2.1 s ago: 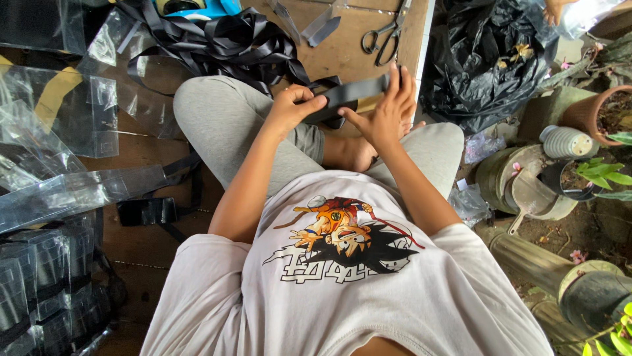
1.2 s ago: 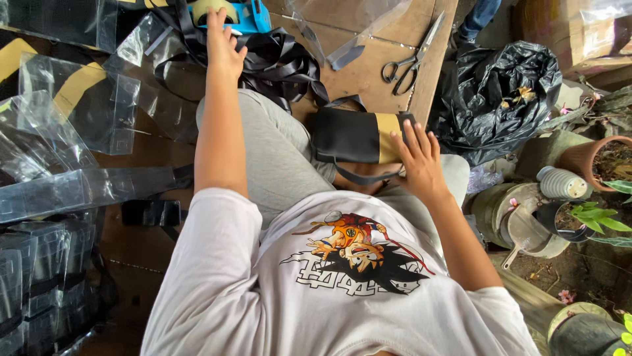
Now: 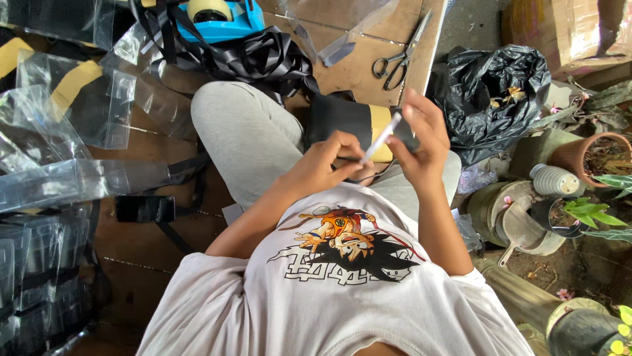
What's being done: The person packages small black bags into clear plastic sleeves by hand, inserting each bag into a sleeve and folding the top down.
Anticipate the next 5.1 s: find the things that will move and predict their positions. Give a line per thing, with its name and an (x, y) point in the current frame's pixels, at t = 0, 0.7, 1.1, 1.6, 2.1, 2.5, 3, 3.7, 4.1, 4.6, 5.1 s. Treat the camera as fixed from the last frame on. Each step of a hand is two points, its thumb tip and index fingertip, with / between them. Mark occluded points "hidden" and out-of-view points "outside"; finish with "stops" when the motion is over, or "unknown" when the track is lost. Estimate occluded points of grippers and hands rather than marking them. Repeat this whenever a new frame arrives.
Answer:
thin white tape roll: (381, 138) (387, 161) (374, 155) (353, 154) (379, 143) (370, 134) (343, 116) (340, 115) (338, 126) (319, 119) (222, 111)
left hand: (363, 168)/(358, 153) (380, 194)/(374, 175) (362, 148)/(374, 156) (352, 158)/(343, 134) (375, 178)/(373, 168) (362, 153)/(360, 153) (356, 139)/(356, 138) (350, 139)/(354, 134) (349, 147)/(350, 146) (319, 135)/(324, 135) (242, 129)/(234, 121)
right hand: (384, 136)/(405, 105) (395, 141)/(398, 137) (402, 162)/(406, 131) (392, 144)/(394, 152) (393, 152)/(390, 161) (395, 149)/(391, 156) (417, 135)/(412, 141) (397, 136)/(396, 132) (361, 143)/(362, 144) (341, 152)/(343, 153) (421, 126)/(423, 134)

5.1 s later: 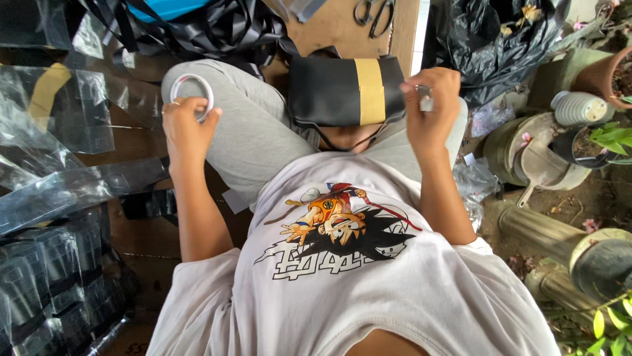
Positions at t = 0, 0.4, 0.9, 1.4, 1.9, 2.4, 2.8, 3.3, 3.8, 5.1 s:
black bag with tan paper band: (347, 91) (347, 91) (358, 81) (324, 56) (316, 62) (321, 67) (308, 64) (297, 76) (295, 76) (275, 66)
white strip of double-sided tape: (425, 97) (462, 87) (433, 96) (364, 112) (373, 133) (348, 111) (324, 109) (295, 127) hidden hidden
left hand: (217, 113)/(206, 106) (342, 156)/(345, 132) (361, 122)/(375, 110) (360, 120)/(352, 71) (356, 139)/(350, 94) (330, 122)/(337, 77) (330, 94)/(322, 77) (286, 83)/(285, 101) (332, 129)/(341, 129) (330, 135)/(311, 140)
right hand: (405, 78)/(407, 88) (471, 76)/(479, 78) (441, 98)/(450, 90) (364, 105)/(389, 68) (357, 105)/(370, 81) (346, 112)/(346, 106) (322, 135)/(335, 140) (310, 135)/(318, 141) outside outside

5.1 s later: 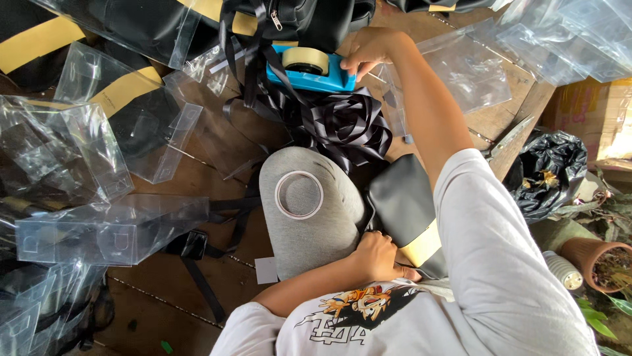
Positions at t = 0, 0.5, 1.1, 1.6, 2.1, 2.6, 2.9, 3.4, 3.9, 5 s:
black bag with tan paper band: (408, 210) (405, 209) (404, 205) (408, 213) (419, 209) (419, 214) (422, 214) (431, 222) (426, 219) (489, 266)
left hand: (419, 280)/(384, 260) (418, 265)/(381, 258) (416, 258)/(379, 253) (419, 255)/(383, 257) (411, 249)/(384, 247) (416, 247)/(386, 243) (414, 248)/(384, 244) (417, 249)/(384, 246) (418, 254)/(383, 252) (474, 273)/(454, 281)
right hand: (340, 68)/(350, 76) (359, 79)/(371, 75) (358, 62)/(356, 66) (403, 50)/(396, 48) (481, 216)/(478, 210) (440, 232)/(431, 205) (428, 240)/(439, 180) (434, 284)/(430, 249) (439, 291)/(429, 256) (495, 266)/(503, 261)

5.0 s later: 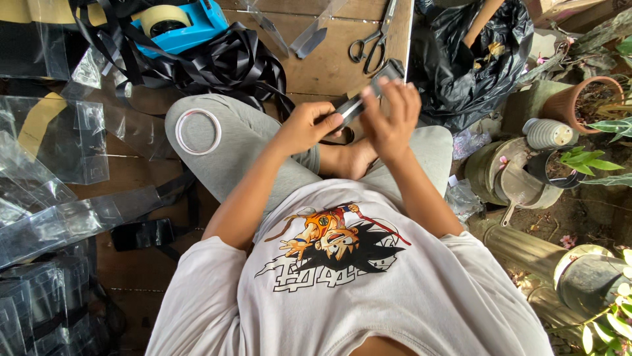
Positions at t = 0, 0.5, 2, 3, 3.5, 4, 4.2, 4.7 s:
black bag with tan paper band: (357, 104) (382, 122) (416, 143) (416, 142) (411, 140) (380, 112) (354, 113) (342, 130)
white strip of double-sided tape: (354, 107) (384, 132) (413, 164) (421, 164) (418, 149) (404, 128) (390, 125) (384, 135)
left hand: (345, 116)/(338, 134) (365, 159)/(349, 160) (388, 195)/(398, 197) (397, 189)/(412, 184) (396, 182)/(415, 158) (387, 166)/(388, 136) (386, 170)/(377, 143) (387, 171)/(383, 155)
right hand: (368, 105)/(364, 92) (389, 89)/(397, 73) (402, 174)/(402, 178) (457, 127)/(443, 137) (461, 110)/(441, 112) (419, 161)/(411, 163) (398, 158)/(400, 160) (401, 160)/(404, 168)

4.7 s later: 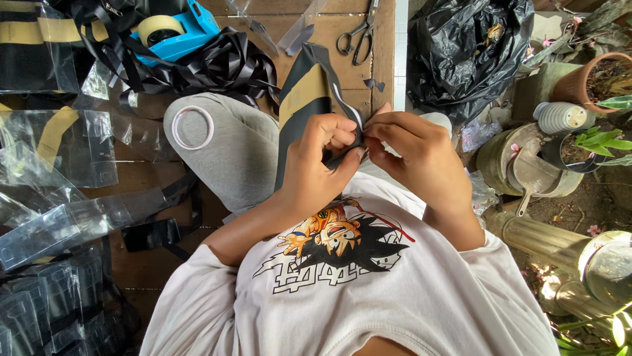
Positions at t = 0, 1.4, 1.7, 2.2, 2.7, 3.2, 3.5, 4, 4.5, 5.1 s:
black bag with tan paper band: (308, 107) (349, 133) (339, 145) (334, 136) (420, 97) (438, 137) (427, 130) (440, 152) (440, 153) (455, 147)
clear plastic sleeve box: (280, 20) (280, 20) (280, 20) (280, 20) (280, 20) (291, 4) (287, 5) (321, 36) (319, 52) (311, 28)
white strip of double-sided tape: (349, 109) (496, 79) (569, 149) hidden hidden hidden hidden hidden hidden hidden
left hand: (357, 145)/(349, 127) (351, 161)/(345, 116) (327, 162)/(326, 123) (335, 165)/(335, 129) (285, 40)/(288, 42) (272, 40)/(268, 46) (264, 43)/(262, 49) (289, 71)/(286, 80) (272, 95)/(248, 86) (271, 43)/(243, 1)
right hand: (368, 132)/(371, 139) (538, 89)/(537, 79) (602, 160)/(591, 175) (353, 104)/(343, 82) (520, 59)/(492, 42) (515, 90)/(479, 85) (496, 78)/(461, 76) (470, 83)/(435, 88) (475, 87)/(442, 90) (494, 85)/(458, 86)

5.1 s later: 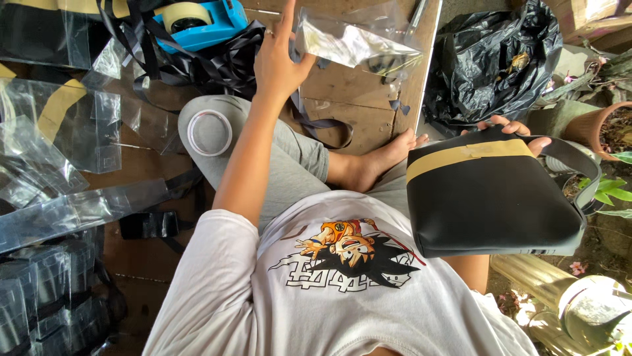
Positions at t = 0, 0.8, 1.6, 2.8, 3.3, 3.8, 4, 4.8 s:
black bag with tan paper band: (491, 196) (433, 135) (362, 70) (348, 100) (344, 96) (344, 102) (345, 108) (348, 117)
clear plastic sleeve box: (357, 42) (313, 17) (344, 32) (348, 45) (349, 39) (349, 46) (349, 51) (356, 60)
left hand: (310, 49)/(291, 1) (289, 39)/(280, 50) (291, 51)/(281, 16) (322, 49)/(310, 26) (320, 61)/(328, 44) (310, 58)/(321, 55) (313, 61)/(325, 59) (315, 70)/(322, 73)
right hand: (546, 141)/(506, 134) (512, 62)/(472, 65) (424, 2)/(419, 25) (377, 54)/(387, 69) (385, 49)/(375, 34) (386, 55)/(369, 50) (392, 66)/(371, 58) (381, 82)/(377, 80)

